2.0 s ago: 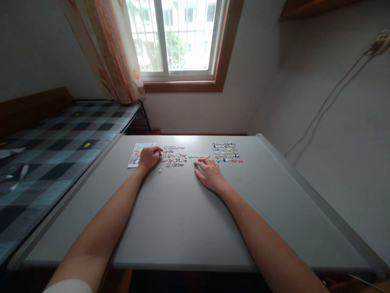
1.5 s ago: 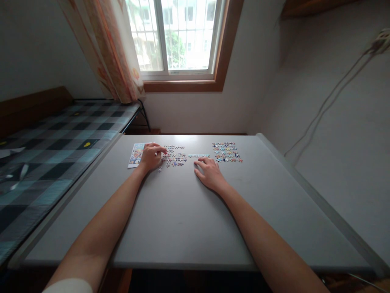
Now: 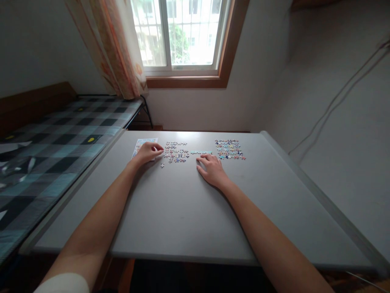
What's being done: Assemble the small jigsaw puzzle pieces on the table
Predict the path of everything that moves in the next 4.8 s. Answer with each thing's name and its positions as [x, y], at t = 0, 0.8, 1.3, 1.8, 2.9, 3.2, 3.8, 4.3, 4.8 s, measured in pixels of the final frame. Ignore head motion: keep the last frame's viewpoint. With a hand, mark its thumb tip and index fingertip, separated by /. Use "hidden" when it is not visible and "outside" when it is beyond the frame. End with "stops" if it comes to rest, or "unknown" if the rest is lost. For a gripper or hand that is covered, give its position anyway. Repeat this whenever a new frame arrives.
left hand: [163, 152]/[162, 153] [166, 154]/[166, 154] [168, 157]/[167, 157] [165, 152]/[164, 152] [165, 148]/[163, 147] [185, 158]/[185, 151] [187, 160]/[186, 154] [179, 154]/[177, 148] [181, 156]/[179, 156]

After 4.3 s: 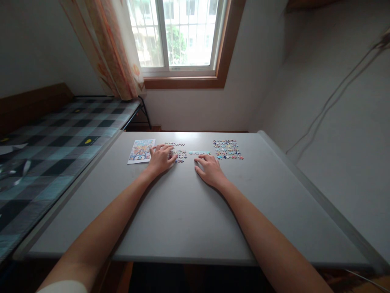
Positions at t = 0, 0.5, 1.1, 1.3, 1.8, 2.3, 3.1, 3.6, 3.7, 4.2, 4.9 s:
small jigsaw puzzle piece: [180, 152] [180, 152] [180, 152] [180, 152] [180, 152] [180, 152] [180, 152] [180, 152] [180, 152] [180, 152] [189, 147]
left hand: [177, 155]/[175, 149] [179, 157]/[176, 156] [182, 160]/[181, 155] [181, 159]/[181, 155] [181, 159]/[180, 157] [182, 160]/[182, 156] [176, 153]/[175, 143] [176, 151]/[175, 149] [178, 151]/[177, 149] [181, 152]/[179, 150] [190, 148]/[188, 145]

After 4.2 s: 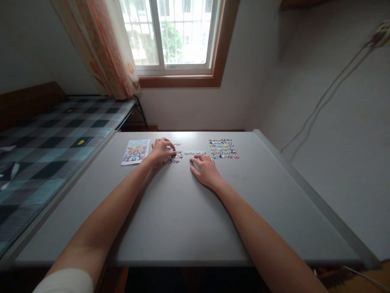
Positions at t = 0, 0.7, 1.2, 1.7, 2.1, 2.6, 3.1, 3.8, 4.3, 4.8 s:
small jigsaw puzzle piece: [175, 152] [184, 147] [190, 158] [190, 157] [190, 157] [189, 158] [198, 142] [193, 155] [194, 156] [188, 154]
left hand: [177, 152]/[175, 150] [185, 148]/[183, 145] [190, 158]/[186, 158] [190, 160]/[187, 157] [190, 159]/[188, 156] [190, 159]/[188, 157] [188, 160]/[190, 154] [192, 163]/[191, 158] [189, 162]/[191, 160] [188, 161]/[190, 159]
right hand: [191, 167]/[190, 160] [192, 164]/[190, 159] [194, 158]/[189, 157] [193, 159]/[192, 155] [193, 159]/[191, 157] [191, 159]/[188, 160] [201, 144]/[198, 145] [196, 156]/[193, 156] [197, 158]/[193, 158] [190, 156]/[187, 158]

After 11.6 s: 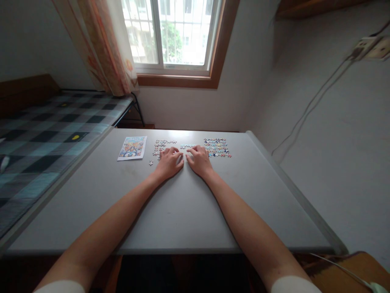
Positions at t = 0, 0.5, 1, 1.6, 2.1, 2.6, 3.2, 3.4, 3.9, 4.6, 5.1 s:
left hand: [183, 160]/[183, 156] [185, 164]/[185, 163] [187, 167]/[186, 168] [184, 164]/[184, 165] [156, 154]/[158, 152] [154, 156]/[154, 151] [155, 157]/[159, 153] [157, 158]/[162, 155] [158, 159]/[162, 157] [154, 155]/[155, 151] [154, 155]/[156, 154]

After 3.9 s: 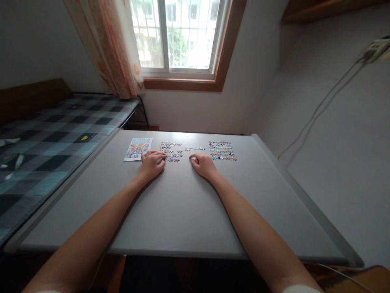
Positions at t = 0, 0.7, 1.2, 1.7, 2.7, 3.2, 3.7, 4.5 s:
left hand: [163, 160]/[168, 158] [160, 156]/[161, 153] [160, 157]/[162, 155] stops

